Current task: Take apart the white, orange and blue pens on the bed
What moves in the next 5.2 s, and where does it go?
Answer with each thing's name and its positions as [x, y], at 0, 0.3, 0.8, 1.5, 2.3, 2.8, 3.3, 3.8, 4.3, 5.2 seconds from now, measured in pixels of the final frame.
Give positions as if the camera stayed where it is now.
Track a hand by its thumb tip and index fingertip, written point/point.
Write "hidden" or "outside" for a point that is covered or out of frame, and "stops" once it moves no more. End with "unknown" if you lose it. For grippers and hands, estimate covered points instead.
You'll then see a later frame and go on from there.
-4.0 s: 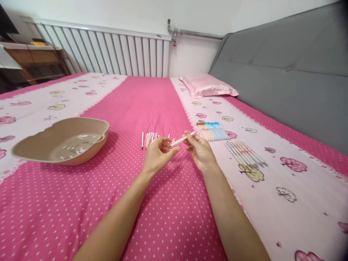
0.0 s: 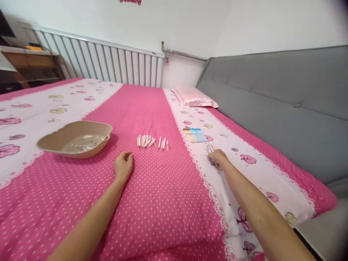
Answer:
bunch of white pens: [211, 151] [207, 154] [157, 142] [160, 145] [153, 147] [153, 147] [151, 144] [148, 145] [148, 143] [146, 142]
white pen with pink barrel: hidden hidden hidden hidden [170, 147] [167, 144] [166, 143] stops
left hand: [132, 155]/[132, 153] [129, 156]/[130, 154] [157, 141]/[163, 145] [163, 155]/[163, 149] [161, 151]/[161, 151] [162, 151]/[161, 152] [161, 150]/[157, 150] [157, 147]/[159, 153] [159, 149]/[156, 149] [159, 148]/[154, 148]
right hand: [209, 159]/[211, 154] [203, 154]/[205, 153] [154, 143]/[155, 144] [156, 146]/[160, 144] [173, 151]/[177, 149] [163, 143]/[165, 146] [163, 142]/[165, 144] [164, 142]/[163, 140] [166, 140]/[166, 139] [166, 140]/[168, 139]

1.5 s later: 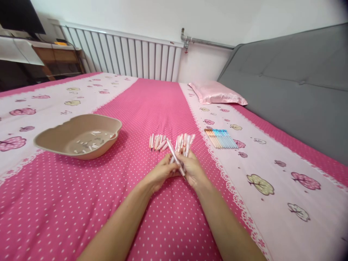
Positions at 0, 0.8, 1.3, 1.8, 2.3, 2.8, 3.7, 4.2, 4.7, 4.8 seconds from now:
bunch of white pens: [181, 151] [171, 154] [171, 153] [168, 149] [165, 150] [164, 147] [162, 146] stops
white pen with pink barrel: hidden [190, 152] [190, 149] [189, 147] stops
left hand: [183, 165]/[183, 154] [182, 158]/[180, 157] [184, 159]/[181, 159] [181, 158]/[175, 156] [176, 152]/[178, 160] [179, 155]/[174, 154] [178, 154]/[172, 153] [180, 156]/[172, 148] [173, 148]/[174, 156] [177, 151]/[174, 151]
right hand: [175, 151]/[179, 148] [194, 157]/[200, 155] [184, 148]/[186, 150] [184, 146]/[186, 149] [186, 146]/[184, 144] [190, 143]/[188, 142] stops

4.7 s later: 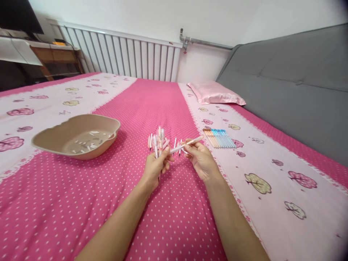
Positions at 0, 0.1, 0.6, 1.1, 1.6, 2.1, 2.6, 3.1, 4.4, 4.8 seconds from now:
bunch of white pens: [159, 146] [159, 146] [161, 146] [161, 146] [158, 146] [158, 145] [156, 146] [151, 145] [168, 150] [166, 158]
white pen with pink barrel: [186, 144] [187, 144] [188, 144] [188, 144] [188, 144] [188, 144] [215, 141] [208, 143] hidden hidden
left hand: [171, 147]/[172, 156] [175, 150]/[172, 151] [173, 151]/[171, 158] [177, 155]/[170, 152] [170, 149]/[172, 155] [175, 153]/[170, 151] [168, 148]/[168, 154] [164, 150]/[162, 152] [180, 157]/[176, 160] [174, 152]/[178, 161]
right hand: [185, 144]/[187, 141] [186, 143]/[188, 141] [186, 144]/[187, 141] [188, 142]/[190, 141] [189, 142]/[190, 140] [189, 141]/[191, 141] [208, 142]/[210, 142] [204, 140]/[206, 144] [177, 149]/[179, 152] [180, 147]/[177, 148]

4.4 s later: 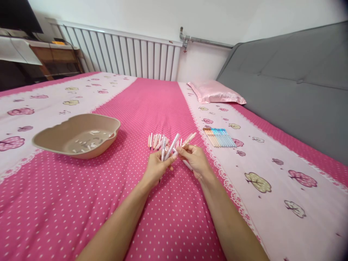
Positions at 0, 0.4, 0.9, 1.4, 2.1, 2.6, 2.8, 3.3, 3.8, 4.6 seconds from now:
bunch of white pens: [167, 149] [166, 157] [161, 146] [157, 145] [155, 145] [157, 145] [154, 144] [154, 145] [157, 145] [154, 145]
white pen with peach barrel: [185, 143] [182, 147] [185, 145] [186, 144] [186, 144] [187, 143] [187, 143] [193, 141] [184, 140] hidden
left hand: [180, 156]/[176, 159] [174, 151]/[178, 160] [176, 155]/[172, 154] [174, 153]/[169, 150] [174, 152]/[169, 147] [167, 145]/[170, 156] [171, 149]/[169, 148] [165, 145]/[167, 156] [168, 148]/[168, 157] [161, 151]/[160, 153]
right hand: [177, 148]/[179, 151] [180, 146]/[177, 147] [183, 143]/[182, 142] [184, 143]/[183, 141] [184, 142]/[184, 141] [182, 144]/[182, 141] [183, 143]/[183, 141] [186, 142]/[187, 140] [181, 145]/[180, 146] [174, 153]/[173, 147]

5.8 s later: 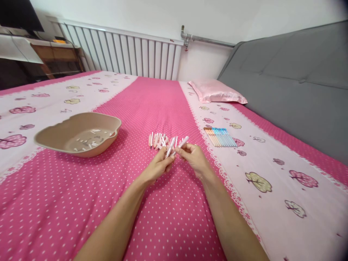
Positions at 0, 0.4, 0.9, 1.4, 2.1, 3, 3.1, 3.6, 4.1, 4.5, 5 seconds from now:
bunch of white pens: [170, 149] [168, 147] [167, 148] [167, 148] [163, 147] [157, 145] [160, 145] [157, 145] [157, 145] [159, 145] [154, 145]
white pen with lilac barrel: [182, 144] [185, 146] [183, 147] [183, 145] [186, 141] [184, 142] [185, 142] [186, 140] [186, 140] [185, 141] [198, 141]
left hand: [177, 156]/[175, 156] [172, 152]/[173, 154] [179, 159]/[174, 156] [179, 159]/[173, 159] [176, 151]/[176, 152] [176, 151]/[173, 151] [172, 146]/[174, 156] [173, 147]/[173, 153] [177, 152]/[172, 149] [167, 146]/[170, 158] [162, 145]/[166, 157]
right hand: [176, 149]/[176, 150] [183, 143]/[185, 147] [181, 143]/[183, 147] [177, 145]/[180, 148] [185, 142]/[180, 141] [185, 141]/[182, 140] [185, 141]/[181, 140] [185, 140]/[182, 139] [185, 140]/[182, 138] [187, 140]/[183, 138] [195, 139]/[192, 140]

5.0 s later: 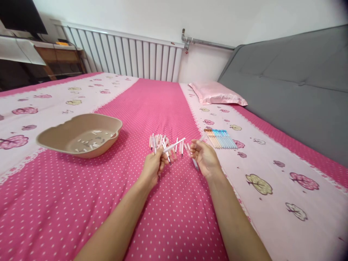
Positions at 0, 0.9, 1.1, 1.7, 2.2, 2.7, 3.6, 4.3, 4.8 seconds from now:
white pen with grayish barrel: hidden hidden hidden [178, 150] [183, 146] [183, 146] [185, 143] [198, 137] [211, 137]
left hand: [163, 146]/[167, 158] [161, 151]/[162, 151] [163, 153]/[163, 149] [178, 163]/[178, 159] [179, 160]/[179, 164] [173, 150]/[181, 159] [177, 154]/[173, 151] [168, 146]/[171, 156] [174, 154]/[171, 158]

